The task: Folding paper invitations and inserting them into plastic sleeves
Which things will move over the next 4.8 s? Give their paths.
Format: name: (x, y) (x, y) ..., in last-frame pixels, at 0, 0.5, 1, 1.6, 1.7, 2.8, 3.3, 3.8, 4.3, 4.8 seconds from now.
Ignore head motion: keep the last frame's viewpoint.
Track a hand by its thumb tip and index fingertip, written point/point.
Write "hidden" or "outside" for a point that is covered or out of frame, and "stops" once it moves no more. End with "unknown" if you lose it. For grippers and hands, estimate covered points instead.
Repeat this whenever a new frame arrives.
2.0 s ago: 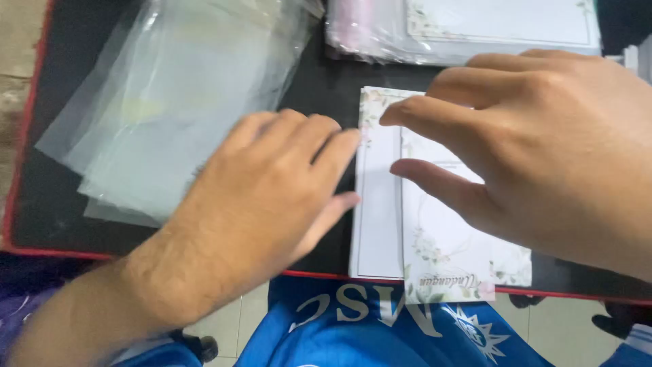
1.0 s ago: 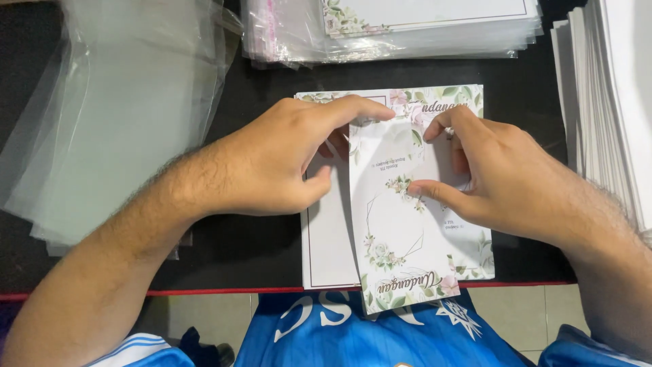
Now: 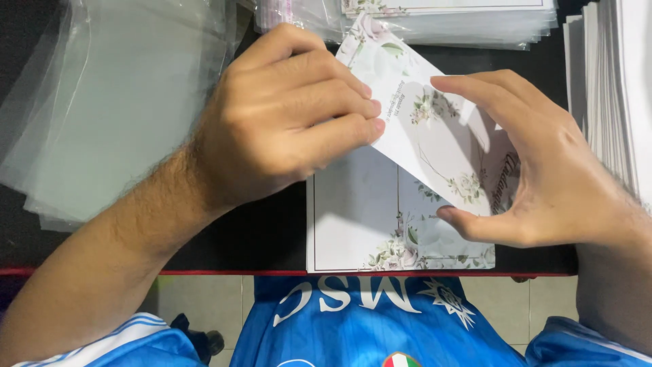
floral paper invitation: (433, 127) (446, 66) (489, 159) (419, 184) (419, 187) (412, 184) stops
left hand: (388, 110)/(368, 126) (392, 80)/outside (410, 206)/(377, 212) (353, 244)/(349, 245) (359, 303)/(364, 247) (360, 288)/(438, 205) (370, 288)/(435, 202) (389, 287)/(430, 197) (395, 258)/(396, 128) (389, 203)/(391, 133)
right hand: (442, 216)/(438, 82) (546, 175)/(503, 70) (538, 97)/(522, 59) (512, 128)/(462, 97) (483, 125)/(456, 95) (447, 141)/(447, 89) (438, 153)/(439, 97) (435, 153)/(432, 95) (400, 212)/(424, 115) (398, 236)/(406, 121)

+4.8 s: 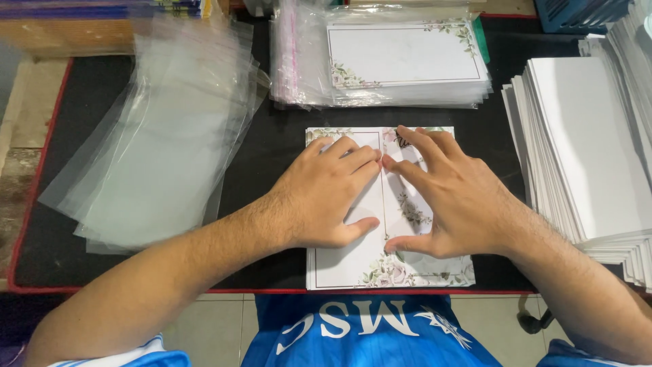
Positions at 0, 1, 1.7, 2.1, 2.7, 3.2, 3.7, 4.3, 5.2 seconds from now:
left hand: (376, 226)/(374, 169) (375, 196)/(379, 146) (381, 210)/(381, 146) (384, 188)/(377, 156) (385, 213)/(389, 144) (377, 250)/(385, 153) (379, 223)/(386, 164) (383, 243)/(381, 175) (364, 302)/(385, 279)
right hand: (385, 252)/(385, 159) (381, 274)/(392, 242) (385, 289)/(384, 229) (379, 270)/(410, 250) (381, 274)/(408, 220) (385, 290)/(406, 220) (377, 268)/(408, 222) (385, 291)/(412, 222) (382, 199)/(415, 183)

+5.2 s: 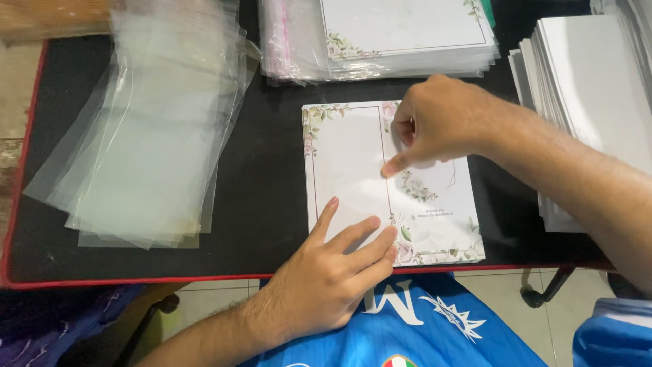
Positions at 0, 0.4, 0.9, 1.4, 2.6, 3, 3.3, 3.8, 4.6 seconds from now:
floral paper invitation: (405, 20) (405, 20) (405, 20) (405, 20) (405, 20) (405, 27) (407, 49) (411, 47) (408, 39)
clear plastic sleeve: (381, 23) (381, 23) (381, 23) (381, 23) (381, 23) (380, 32) (384, 52) (388, 44) (385, 38)
left hand: (372, 282)/(393, 259) (378, 283)/(390, 266) (367, 256)/(371, 221) (387, 175)/(398, 111) (404, 56)/(393, 68) (364, 68)/(397, 51) (389, 87)/(398, 52) (378, 23)/(384, 56) (368, 54)/(371, 69)
right hand: (386, 177)/(421, 158) (382, 122)/(438, 125) (385, 188)/(379, 125) (372, 214)/(382, 124) (429, 227)/(404, 185) (465, 180)/(455, 144) (469, 178)/(459, 146) (502, 172)/(487, 142) (537, 70)/(502, 56)

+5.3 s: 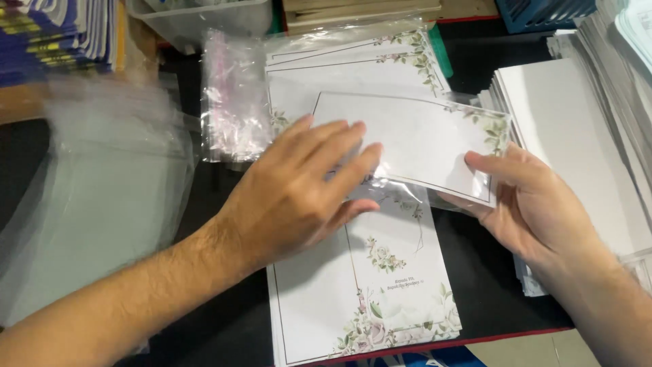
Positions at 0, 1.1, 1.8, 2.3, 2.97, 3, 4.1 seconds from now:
floral paper invitation: (407, 145) (425, 177) (378, 194) (132, 152) (342, 295) (352, 295) (390, 284)
clear plastic sleeve: (387, 145) (390, 187) (350, 210) (342, 169) (377, 194) (378, 195) (327, 226)
left hand: (379, 208)/(376, 150) (232, 221)/(260, 202) (266, 229)/(264, 231) outside (249, 235)/(270, 195) (267, 240)/(291, 201) (329, 281)/(291, 183)
right hand: (468, 161)/(470, 147) (480, 214)/(481, 187) (456, 201)/(444, 169) (445, 194)/(426, 156) (450, 191)/(430, 144) (451, 190)/(432, 143) (423, 258)/(409, 200)

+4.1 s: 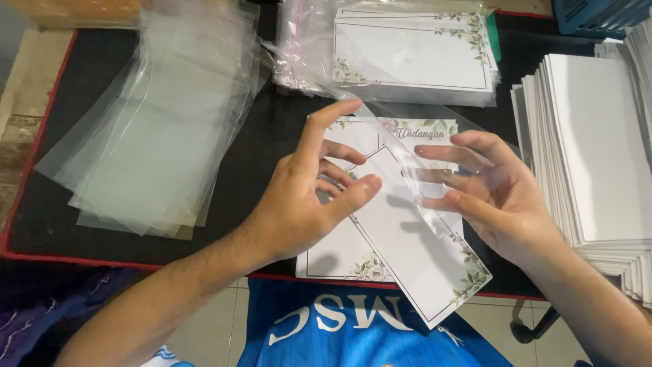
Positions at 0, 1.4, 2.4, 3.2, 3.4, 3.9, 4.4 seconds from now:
floral paper invitation: (413, 234) (413, 234) (413, 234) (409, 231) (413, 230) (419, 168) (409, 150)
clear plastic sleeve: (382, 143) (177, 121) (161, 118) stops
left hand: (376, 186)/(355, 106) (174, 139)/(172, 101) (361, 212)/(349, 144) (380, 215)/(376, 148) (377, 193)/(382, 147) (346, 123)/(341, 112) (334, 141)/(341, 98)
right hand: (455, 197)/(453, 144) (427, 203)/(431, 178) (404, 216)/(412, 174) (400, 214)/(410, 161) (402, 212)/(410, 162) (522, 125)/(482, 125) (502, 157)/(493, 134)

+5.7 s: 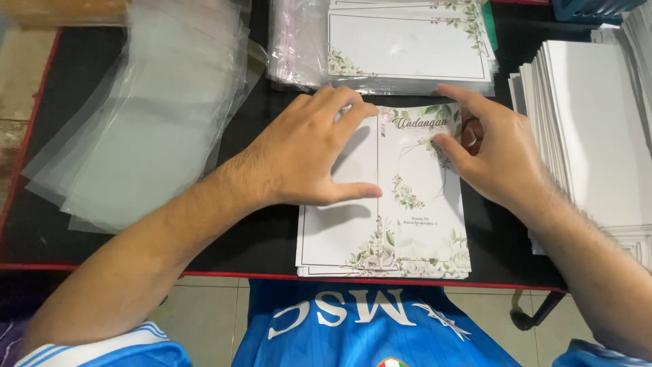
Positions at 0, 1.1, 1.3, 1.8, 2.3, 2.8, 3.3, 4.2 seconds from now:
left hand: (379, 197)/(374, 111) (386, 166)/(375, 96) (390, 159)/(375, 102) (395, 149)/(409, 95) (400, 149)/(409, 117) (379, 247)/(381, 130) (387, 252)/(381, 136) (386, 251)/(383, 142)
right hand: (437, 139)/(440, 88) (402, 276)/(432, 171) (403, 277)/(435, 173) (402, 274)/(438, 168) (402, 272)/(410, 190) (402, 275)/(411, 192) stops

